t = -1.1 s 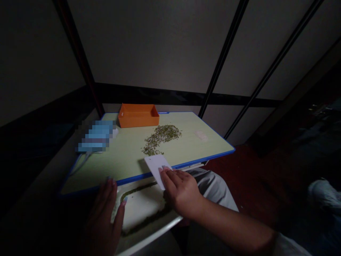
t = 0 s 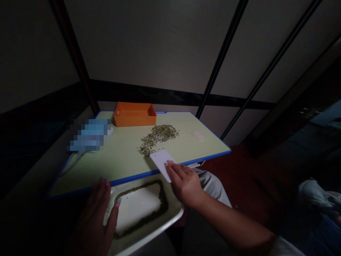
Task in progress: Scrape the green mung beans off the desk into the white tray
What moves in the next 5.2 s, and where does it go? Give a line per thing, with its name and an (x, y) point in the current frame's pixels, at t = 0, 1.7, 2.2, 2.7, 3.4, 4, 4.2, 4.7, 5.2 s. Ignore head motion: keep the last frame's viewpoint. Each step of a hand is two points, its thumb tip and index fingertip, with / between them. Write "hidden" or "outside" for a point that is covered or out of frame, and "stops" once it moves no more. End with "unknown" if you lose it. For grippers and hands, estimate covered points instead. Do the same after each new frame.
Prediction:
white plastic scraper: (164, 164) (178, 146) (196, 136) (202, 133) (174, 138) (175, 142) (175, 144) (174, 144) (172, 146)
right hand: (172, 177)/(164, 165) (186, 157)/(179, 148) (198, 140)/(194, 136) (207, 138)/(203, 136) (181, 134)/(183, 136) (183, 137)/(185, 138) (183, 138)/(185, 140) (182, 139)/(184, 140) (180, 141)/(182, 142)

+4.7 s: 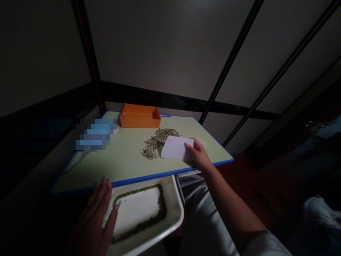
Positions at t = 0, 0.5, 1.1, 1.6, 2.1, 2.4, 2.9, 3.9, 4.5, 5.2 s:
white plastic scraper: (177, 149) (175, 150) (173, 154) (182, 159) (172, 166) (170, 169) (166, 158) (167, 154) (181, 150) (179, 148)
right hand: (186, 144)/(187, 145) (184, 146)/(185, 147) (181, 150)/(183, 152) (193, 156)/(194, 149) (184, 161)/(184, 155) (182, 162)/(182, 156) (177, 154)/(176, 148) (178, 149)/(177, 142) (190, 147)/(190, 141) (189, 144)/(188, 139)

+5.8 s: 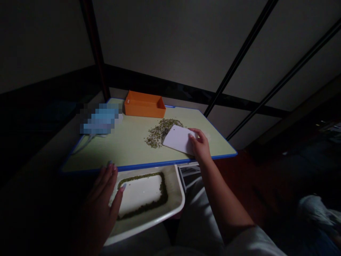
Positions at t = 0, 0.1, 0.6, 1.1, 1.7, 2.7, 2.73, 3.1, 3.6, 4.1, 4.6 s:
white plastic scraper: (180, 139) (179, 140) (181, 139) (179, 139) (179, 140) (177, 131) (177, 131) (176, 133) (176, 135) (178, 136) (179, 137)
right hand: (189, 135)/(189, 131) (188, 135)/(188, 131) (190, 135)/(190, 131) (188, 135)/(188, 131) (189, 135)/(189, 131) (185, 127)/(184, 123) (185, 127)/(184, 123) (184, 128)/(183, 124) (182, 129)/(183, 125) (184, 130)/(184, 126) (185, 131)/(185, 128)

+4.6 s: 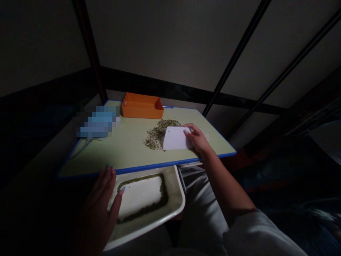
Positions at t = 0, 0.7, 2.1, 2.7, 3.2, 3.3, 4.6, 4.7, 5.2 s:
white plastic scraper: (178, 138) (179, 141) (193, 153) (180, 153) (172, 157) (171, 159) (179, 147) stops
right hand: (184, 132)/(184, 128) (187, 136)/(187, 132) (205, 150)/(205, 144) (193, 149)/(192, 143) (185, 152)/(185, 146) (186, 153)/(185, 147) (193, 144)/(192, 138) stops

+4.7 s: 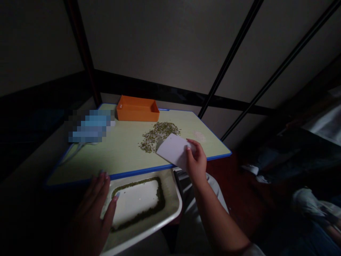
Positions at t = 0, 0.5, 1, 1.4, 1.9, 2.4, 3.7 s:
white plastic scraper: (174, 150) (176, 150) (173, 151) (174, 150) (177, 150) (177, 150) (193, 142)
right hand: (188, 147)/(187, 141) (189, 147)/(188, 141) (187, 149)/(186, 142) (188, 148)/(187, 142) (191, 149)/(190, 142) (190, 148)/(189, 142) (203, 143)/(204, 137)

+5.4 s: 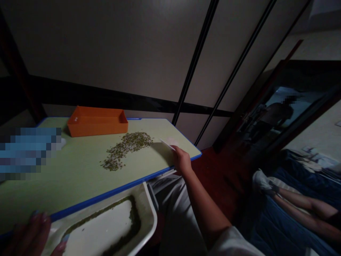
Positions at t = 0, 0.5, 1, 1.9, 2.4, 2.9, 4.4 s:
white plastic scraper: (169, 146) (179, 140) (167, 145) (143, 153) (143, 155) (143, 157) (149, 160)
right hand: (174, 153)/(168, 147) (185, 143)/(183, 142) (176, 143)/(176, 141) (150, 148)/(152, 143) (150, 149)/(152, 145) (150, 150)/(152, 146) (158, 156)/(160, 152)

